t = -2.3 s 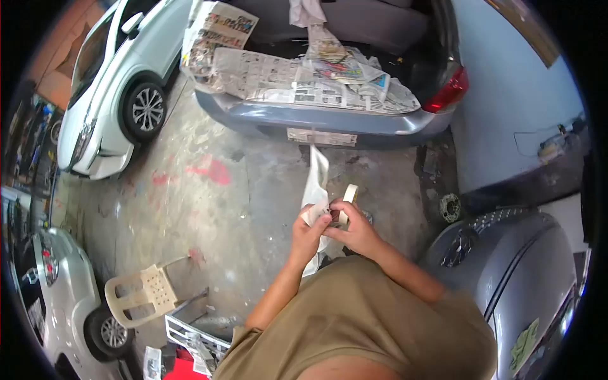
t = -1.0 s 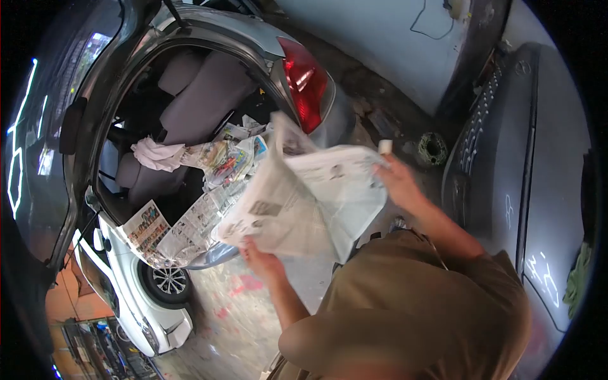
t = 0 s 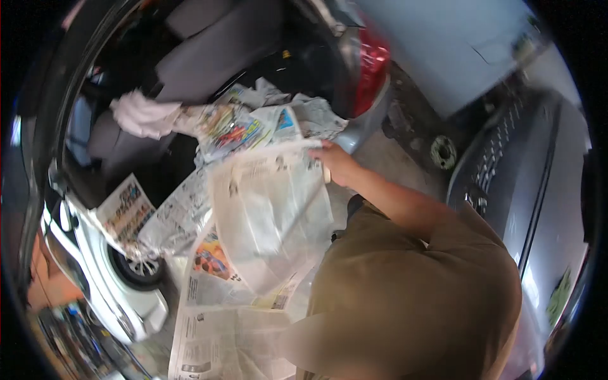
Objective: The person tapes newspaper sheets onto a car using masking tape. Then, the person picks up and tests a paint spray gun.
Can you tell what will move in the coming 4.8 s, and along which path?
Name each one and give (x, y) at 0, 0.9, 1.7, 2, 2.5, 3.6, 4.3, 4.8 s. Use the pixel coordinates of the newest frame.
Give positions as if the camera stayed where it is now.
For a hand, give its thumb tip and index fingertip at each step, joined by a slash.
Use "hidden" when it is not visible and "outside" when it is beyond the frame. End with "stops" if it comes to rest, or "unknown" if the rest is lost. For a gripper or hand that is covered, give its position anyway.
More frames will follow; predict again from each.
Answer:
masking tape roll: (327, 173) (265, 188) (252, 320) (242, 327) (190, 329) (126, 278) (111, 248) (108, 249)
large newspaper sheet with orange photo: (228, 318) (322, 337) (270, 347) (251, 352) (203, 356) (109, 305) (75, 230) (76, 197)
smaller pale newspaper sheet: (271, 214) (241, 107) stops
left hand: outside (347, 347)/(339, 345) (286, 369)/(279, 372) (258, 373)/(254, 374) (204, 370)/(204, 370) (91, 301)/(89, 301) (55, 217)/(53, 215) (55, 167)/(54, 163)
right hand: (310, 150)/(305, 146) (274, 208)/(262, 196) (271, 327)/(269, 325) (257, 335)/(256, 333) (199, 337)/(199, 335) (129, 288)/(130, 287) (109, 252)/(111, 248) (106, 242)/(108, 242)

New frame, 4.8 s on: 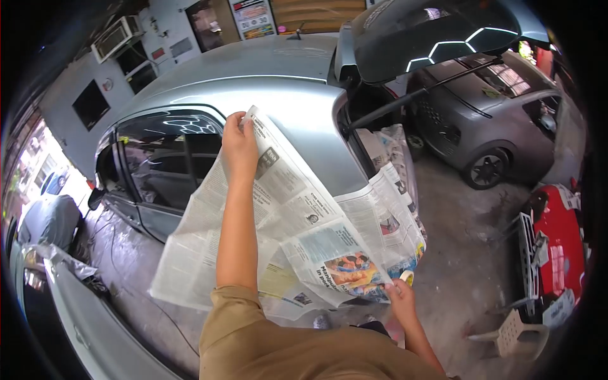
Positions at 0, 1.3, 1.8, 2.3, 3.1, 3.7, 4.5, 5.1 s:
masking tape roll: (406, 279) (284, 117) (282, 118) (278, 112) (278, 120) hidden hidden hidden
large newspaper sheet with orange photo: (275, 233) (256, 229) (255, 229) (254, 234) (256, 232) (260, 231) (267, 227) (264, 234)
left hand: (250, 121)/(245, 117) (269, 134)/(267, 125) (267, 132)/(264, 130) (267, 130)/(265, 128) (263, 128)/(260, 122) (264, 116)/(264, 118) (267, 106)/(263, 106) (304, 166)/(307, 146)
right hand: (388, 287)/(387, 288) (282, 134)/(277, 120) (272, 133)/(273, 122) (274, 135)/(269, 123) (265, 139)/(271, 124) (304, 185)/(304, 166) (314, 160)/(316, 158) (309, 159)/(318, 148)

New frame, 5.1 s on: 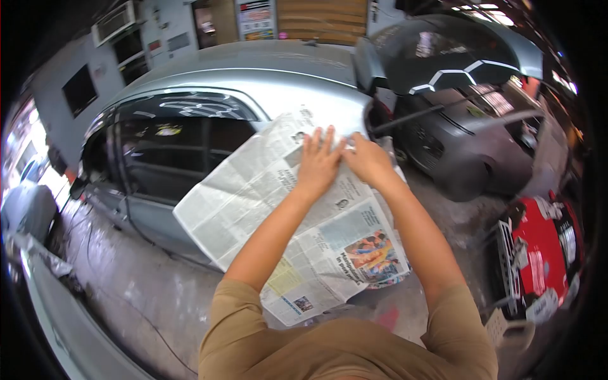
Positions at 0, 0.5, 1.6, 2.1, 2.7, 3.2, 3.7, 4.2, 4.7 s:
masking tape roll: hidden hidden hidden hidden hidden (423, 281) (424, 272) (437, 288) (457, 283)
large newspaper sheet with orange photo: (295, 220) (304, 235) (309, 240) (313, 244) (319, 242) (320, 238) (326, 233) (342, 229) (379, 258)
left hand: (338, 158)/(344, 139) (340, 162)/(345, 140) (398, 268)/(401, 265) (407, 278)/(405, 279) (409, 284)/(410, 284) (409, 300)/(409, 296) (420, 265)/(426, 258) (414, 266)/(415, 263) (424, 259)/(426, 256)
right hand: (349, 150)/(353, 141) (402, 233)/(401, 220) (425, 288)/(426, 291) (422, 288)/(422, 293) (421, 287)/(421, 291) (420, 285)/(415, 283) (421, 282)/(420, 274) (435, 292)/(437, 286) (443, 294)/(443, 297)

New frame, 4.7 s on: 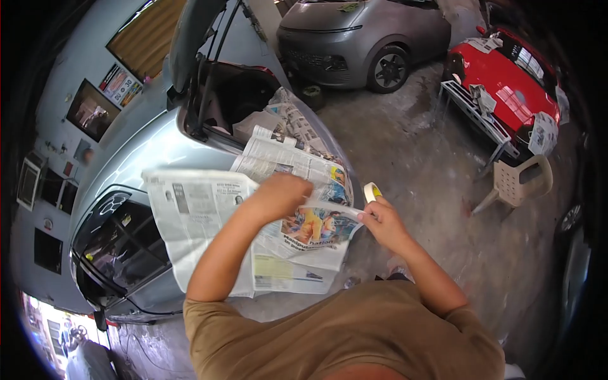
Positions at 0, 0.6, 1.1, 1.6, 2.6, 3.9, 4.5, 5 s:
masking tape roll: (373, 195) (490, 119) (532, 76) (519, 65) (384, 16) (312, 88) (308, 91) (308, 91)
large newspaper sheet with orange photo: (247, 233) (460, 206) (507, 140) (481, 110) (360, 48) (276, 68) (281, 74) (282, 74)
left hand: (300, 202)/(303, 196) (394, 210)/(392, 203) (447, 145)/(443, 142) (416, 124)/(414, 124) (292, 69)/(289, 73) (258, 68)/(255, 68) (266, 80)/(261, 77) (265, 81)/(260, 76)
right hand: (361, 217)/(366, 218) (493, 164)/(502, 156) (535, 100)/(539, 96) (519, 81)/(521, 78) (383, 24)/(383, 21) (307, 87)/(307, 89) stops

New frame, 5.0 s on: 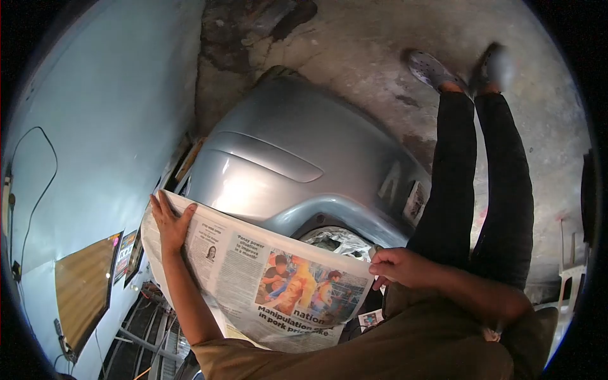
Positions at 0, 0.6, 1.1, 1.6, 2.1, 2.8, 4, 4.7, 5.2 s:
large newspaper sheet with orange photo: (242, 275) (240, 278) (238, 276) (239, 276) (233, 281) (232, 282) (228, 270) stops
left hand: (192, 206)/(159, 191) (190, 203)/(159, 185) (190, 204)/(184, 195) (223, 232)/(221, 219) (269, 259)/(266, 234) (296, 273)/(289, 247) (282, 269)/(291, 246) (280, 273)/(292, 245) (284, 269)/(287, 246)
right hand: (370, 269)/(370, 275) (362, 269)/(365, 274) (357, 268)/(360, 273) (343, 271)/(344, 274) (340, 271)/(341, 275) (344, 272)/(347, 276) (341, 278)/(346, 283) (339, 277)/(345, 281) (340, 269)/(344, 274)

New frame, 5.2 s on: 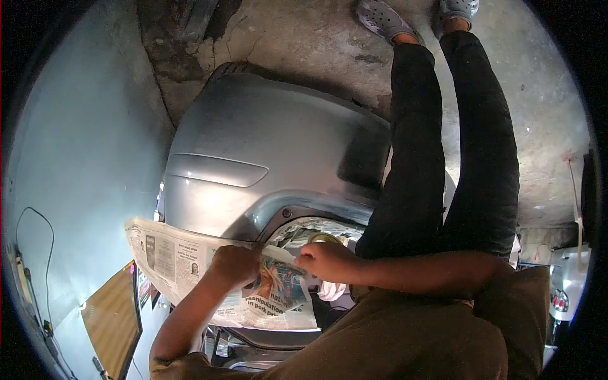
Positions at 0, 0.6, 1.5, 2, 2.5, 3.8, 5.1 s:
masking tape roll: (325, 245) (321, 243) hidden hidden hidden (90, 329) (157, 341)
large newspaper sheet with orange photo: (217, 275) (220, 278) (209, 257) (205, 266) (206, 250) (230, 250) (230, 250)
left hand: (255, 267)/(256, 247) (267, 253)/(261, 250) (289, 274)/(283, 269) (197, 257)/(182, 246) (175, 232)/(176, 227) (111, 344)/(106, 334) (176, 348)/(176, 341)

